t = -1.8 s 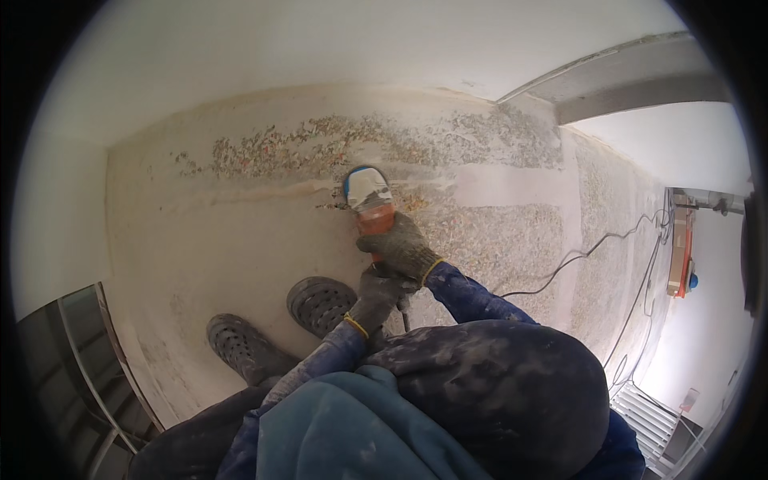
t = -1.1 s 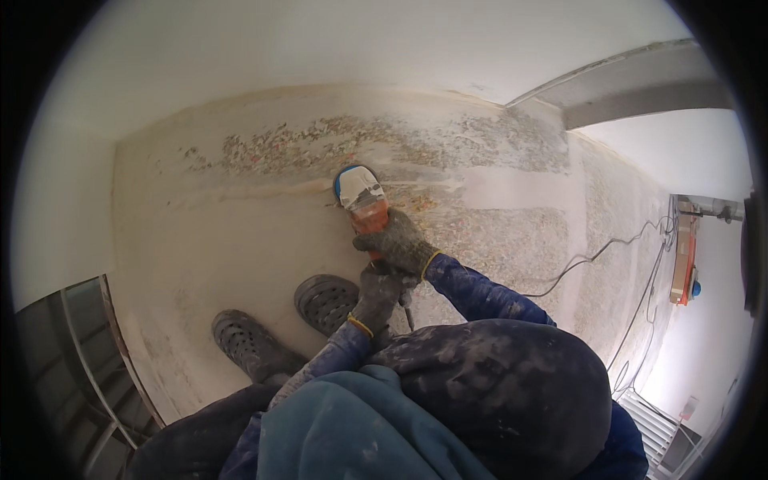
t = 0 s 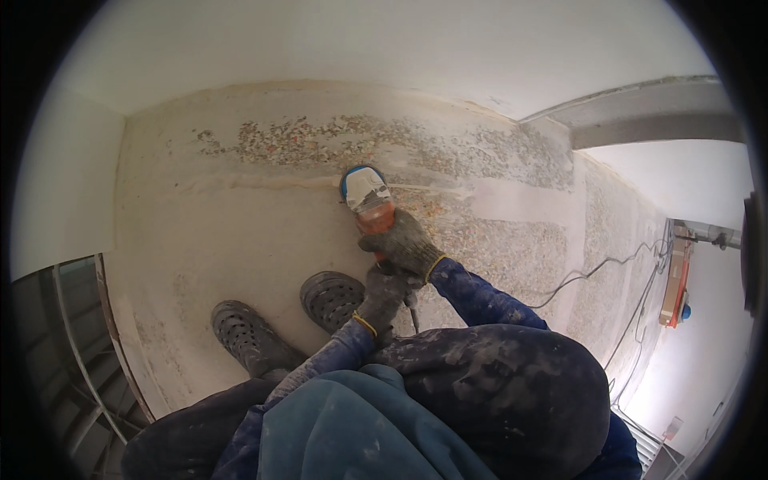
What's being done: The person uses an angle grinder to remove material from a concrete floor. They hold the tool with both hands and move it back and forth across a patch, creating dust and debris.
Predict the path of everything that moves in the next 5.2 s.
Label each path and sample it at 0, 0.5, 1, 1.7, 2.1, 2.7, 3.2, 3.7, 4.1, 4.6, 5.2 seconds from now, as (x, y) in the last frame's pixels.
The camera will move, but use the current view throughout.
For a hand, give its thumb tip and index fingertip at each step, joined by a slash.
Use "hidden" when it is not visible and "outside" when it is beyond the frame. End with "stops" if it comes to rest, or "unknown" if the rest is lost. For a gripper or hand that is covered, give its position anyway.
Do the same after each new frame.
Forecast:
orange angle grinder with blue disc: (374, 212) (363, 213) (373, 213) (396, 216) (378, 211) (367, 207) (354, 206) (369, 207) (363, 206) (356, 203) (353, 205)
left hand: (414, 274)/(409, 262) (405, 266)/(403, 254) (411, 274)/(408, 262) (423, 278)/(421, 271) (412, 273)/(411, 263) (408, 268)/(405, 260) (396, 261)/(396, 253) (407, 267)/(405, 256) (407, 265)/(403, 255) (402, 260)/(399, 253) (398, 260)/(396, 253)
right hand: (366, 246)/(377, 227) (357, 247)/(368, 223) (364, 246)/(376, 224) (381, 243)/(391, 229) (366, 243)/(379, 224) (359, 240)/(373, 219) (347, 240)/(358, 216) (359, 239)/(373, 219) (351, 236)/(363, 216) stops

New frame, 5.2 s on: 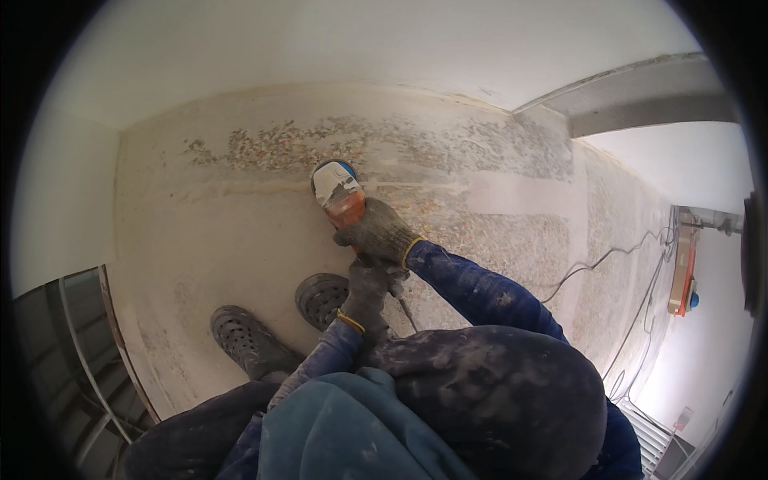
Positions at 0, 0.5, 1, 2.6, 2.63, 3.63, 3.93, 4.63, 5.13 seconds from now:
orange angle grinder with blue disc: (346, 206) (369, 211) (355, 211) (363, 210) (363, 206) (348, 202) (353, 202) (357, 208) (423, 226)
left hand: (394, 260)/(393, 252) (412, 274)/(407, 260) (399, 268)/(399, 256) (403, 269)/(402, 261) (403, 268)/(403, 260) (396, 258)/(394, 252) (397, 259)/(395, 251) (406, 267)/(403, 258) (435, 299)/(431, 289)
right hand: (340, 241)/(353, 219) (359, 245)/(377, 223) (347, 245)/(361, 222) (350, 243)/(366, 222) (350, 243)/(365, 221) (339, 237)/(351, 216) (344, 235)/(356, 217) (349, 243)/(361, 220) (400, 247)/(409, 239)

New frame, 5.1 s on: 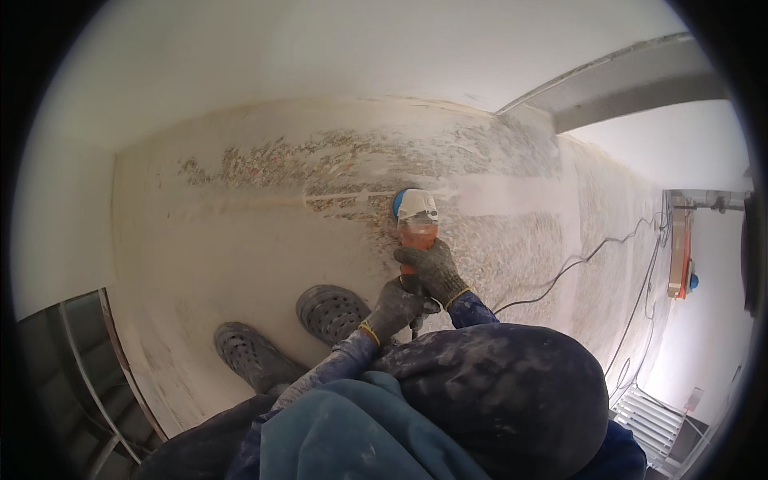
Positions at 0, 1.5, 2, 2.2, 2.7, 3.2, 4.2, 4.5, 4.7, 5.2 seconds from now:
orange angle grinder with blue disc: (418, 233) (382, 165) (379, 206) (378, 206) (381, 209) (365, 214) (352, 219) (361, 216) (369, 217) (368, 217)
left hand: (434, 303)/(430, 293) (463, 254)/(448, 240) (428, 275)/(416, 254) (428, 275)/(416, 256) (427, 275)/(414, 261) (409, 276)/(401, 265) stops
right hand: (397, 255)/(405, 247) (372, 211)/(381, 191) (370, 240)/(374, 227) (370, 239)/(374, 227) (368, 240)/(371, 229) (363, 248)/(364, 238) (345, 250)/(357, 238) (355, 258)/(361, 239) (359, 249)/(367, 234) (357, 251)/(364, 236)

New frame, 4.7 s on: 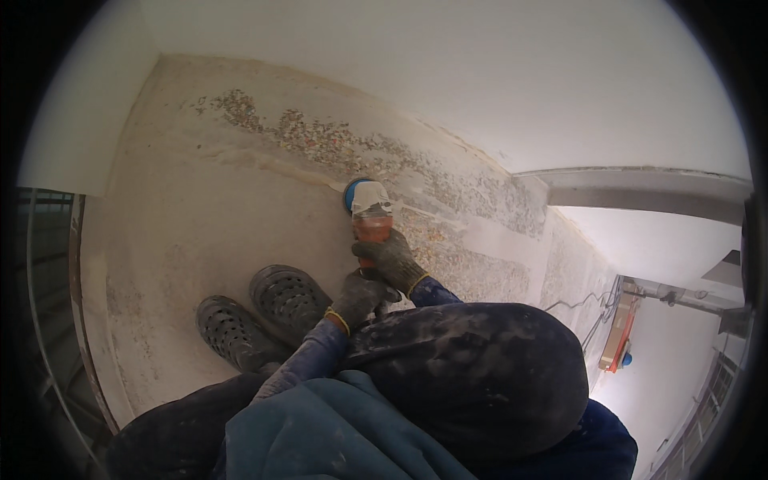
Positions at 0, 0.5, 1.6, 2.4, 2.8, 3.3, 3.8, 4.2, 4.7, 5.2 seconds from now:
orange angle grinder with blue disc: (372, 224) (371, 224) (351, 218) (376, 227) (372, 227) (355, 219) (364, 221) (349, 217) (374, 226) (357, 218)
left hand: (396, 292)/(390, 282) (392, 288)/(387, 278) (386, 281)/(380, 275) (392, 295)/(390, 288) (393, 299)/(389, 283) (390, 283)/(384, 274) (391, 288)/(388, 280) (383, 277)/(382, 271) (394, 294)/(390, 288) (389, 285)/(387, 277)
right hand: (356, 251)/(362, 240) (354, 251)/(360, 241) (338, 247)/(346, 234) (360, 249)/(365, 243) (357, 248)/(361, 240) (342, 246)/(349, 238) (348, 248)/(354, 238) (338, 244)/(344, 235) (358, 250)/(363, 242) (346, 249)/(351, 238)

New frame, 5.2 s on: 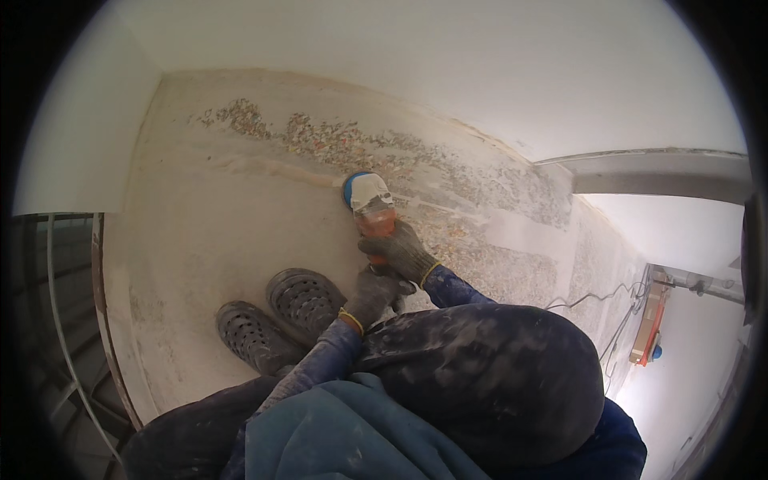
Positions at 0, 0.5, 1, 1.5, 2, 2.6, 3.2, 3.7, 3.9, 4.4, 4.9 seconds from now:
orange angle grinder with blue disc: (374, 218) (351, 209) (347, 210) (355, 211) (369, 216) (374, 216) (349, 207) (356, 209) (348, 208) (378, 216) (361, 209)
left hand: (410, 284)/(407, 277) (392, 268)/(388, 263) (389, 269)/(387, 265) (396, 271)/(394, 268) (408, 280)/(404, 277) (410, 282)/(407, 277) (392, 268)/(389, 263) (397, 271)/(392, 266) (391, 266)/(389, 261) (409, 283)/(407, 279) (400, 274)/(397, 271)
right hand: (364, 250)/(370, 239) (341, 239)/(351, 227) (337, 242)/(348, 229) (344, 245)/(355, 233) (357, 246)/(368, 237) (362, 248)/(368, 236) (340, 241)/(348, 226) (345, 239)/(355, 228) (339, 242)/(348, 222) (363, 247)/(371, 237) (355, 250)/(356, 229)

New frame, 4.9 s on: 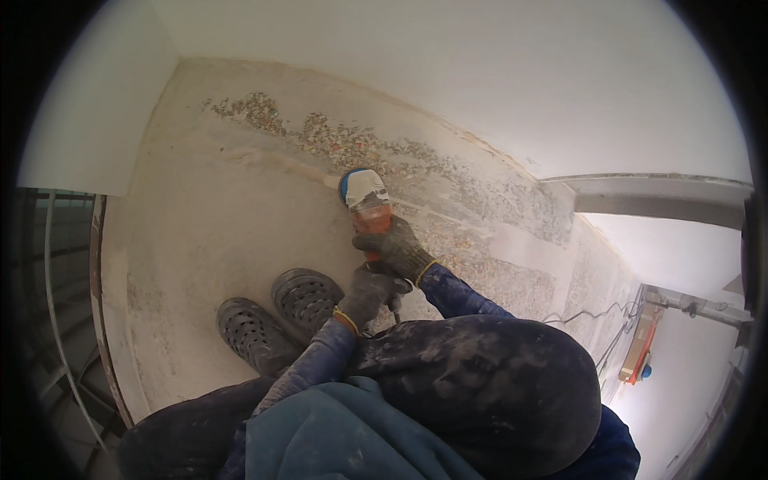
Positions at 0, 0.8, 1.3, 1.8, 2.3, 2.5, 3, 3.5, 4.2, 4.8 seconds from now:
orange angle grinder with blue disc: (371, 215) (370, 213) (362, 211) (380, 216) (376, 214) (361, 211) (363, 210) (362, 210) (379, 218) (395, 226)
left hand: (405, 281)/(402, 279) (403, 278)/(401, 274) (400, 275)/(398, 270) (411, 285)/(408, 283) (409, 282)/(404, 278) (400, 275)/(396, 271) (397, 276)/(395, 272) (397, 275)/(393, 271) (407, 287)/(401, 283) (412, 299)/(411, 293)
right hand: (362, 255)/(364, 234) (355, 247)/(365, 234) (349, 244)/(355, 232) (373, 263)/(366, 247) (362, 245)/(367, 234) (349, 242)/(356, 227) (349, 239)/(357, 231) (345, 238)/(356, 229) (363, 251)/(370, 237) (375, 258)/(381, 244)

